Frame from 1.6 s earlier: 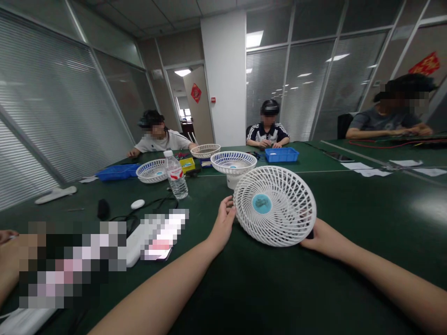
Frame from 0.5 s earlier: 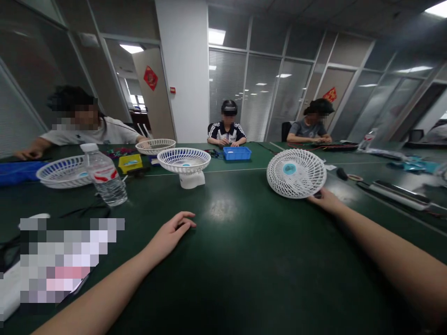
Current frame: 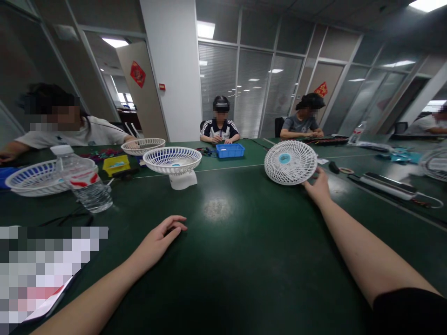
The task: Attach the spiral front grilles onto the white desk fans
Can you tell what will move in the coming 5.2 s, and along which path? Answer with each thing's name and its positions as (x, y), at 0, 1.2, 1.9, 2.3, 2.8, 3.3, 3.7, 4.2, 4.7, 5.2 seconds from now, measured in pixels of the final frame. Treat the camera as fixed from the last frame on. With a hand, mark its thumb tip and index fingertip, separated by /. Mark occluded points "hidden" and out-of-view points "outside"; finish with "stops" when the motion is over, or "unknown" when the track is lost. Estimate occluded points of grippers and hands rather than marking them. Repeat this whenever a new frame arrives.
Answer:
white spiral front grille with blue center: hidden hidden (243, 187) (198, 246) (213, 282) (215, 274) (221, 278) (232, 297) (233, 298) (218, 297)
left hand: (182, 225)/(186, 220) (182, 230)/(188, 224) (179, 222)/(185, 218) (162, 212)/(172, 208) (175, 222)/(187, 222) (176, 218)/(187, 220) (185, 232)/(193, 223) (190, 257)/(189, 252) (190, 289)/(196, 291) unknown

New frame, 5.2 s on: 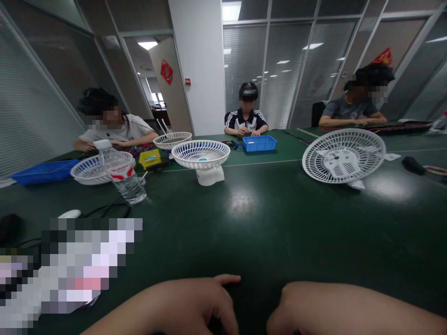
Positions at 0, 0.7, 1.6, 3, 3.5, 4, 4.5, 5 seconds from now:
white spiral front grille with blue center: outside (237, 333) (272, 331) hidden hidden hidden hidden hidden

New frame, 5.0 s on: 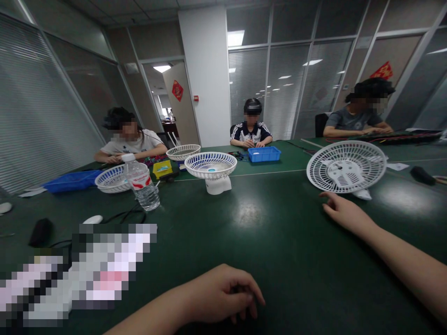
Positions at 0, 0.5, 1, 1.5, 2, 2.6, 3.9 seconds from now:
white desk fan body with rear grille: (346, 168) (347, 168) (336, 174) (282, 186) (272, 191) (278, 199) (284, 205)
left hand: (250, 301)/(267, 309) (250, 302)/(266, 308) (251, 300)/(267, 310) (251, 298)/(266, 308) (251, 299)/(267, 308) (252, 301)/(267, 309) outside
right hand: (322, 204)/(319, 197) (337, 201)/(345, 192) (317, 212)/(329, 200) (300, 230)/(294, 214) (304, 205)/(309, 199) (310, 206)/(305, 199) (315, 193)/(297, 197)

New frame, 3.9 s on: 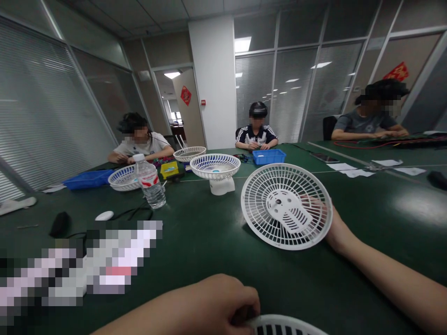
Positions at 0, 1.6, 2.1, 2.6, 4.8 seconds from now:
white spiral front grille with blue center: (283, 326) (246, 236) (238, 219) (258, 209) (258, 216)
white desk fan body with rear grille: (286, 207) (285, 210) (282, 211) hidden (279, 222)
left hand: outside/(258, 332) (230, 269)/(206, 229) (220, 258)/(237, 253) (230, 273)/(253, 271) (237, 255)/(226, 209)
right hand: (319, 195)/(300, 199) (302, 214)/(292, 210) (295, 216)/(294, 199) unknown

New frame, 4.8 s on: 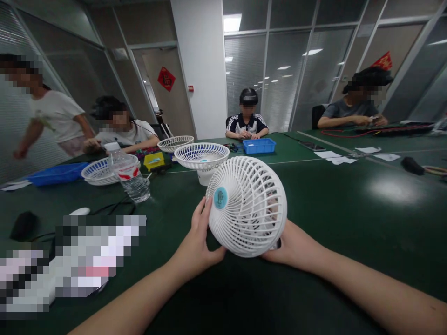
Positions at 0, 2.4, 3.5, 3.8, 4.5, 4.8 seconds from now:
white desk fan body with rear grille: (264, 210) (261, 209) (257, 209) (256, 206) (254, 201) (254, 202)
left hand: (223, 245)/(211, 200) (208, 222)/(201, 195) (227, 247)/(235, 223) (237, 290)/(265, 295) (218, 244)/(234, 227) (223, 251)/(238, 233)
right hand: (256, 253)/(256, 199) (266, 250)/(256, 204) (267, 256)/(258, 202) unknown

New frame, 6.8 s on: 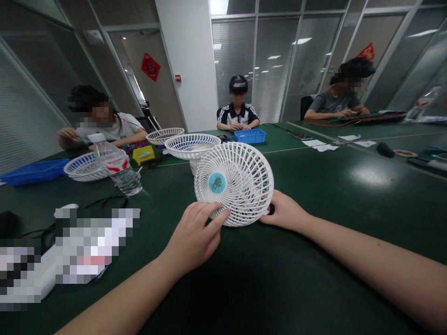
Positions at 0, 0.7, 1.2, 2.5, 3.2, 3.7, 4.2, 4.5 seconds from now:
right hand: (259, 215)/(261, 210) (258, 214)/(260, 209) (256, 213)/(251, 195) (256, 214)/(248, 199) (256, 214)/(248, 199) (256, 214)/(249, 201) stops

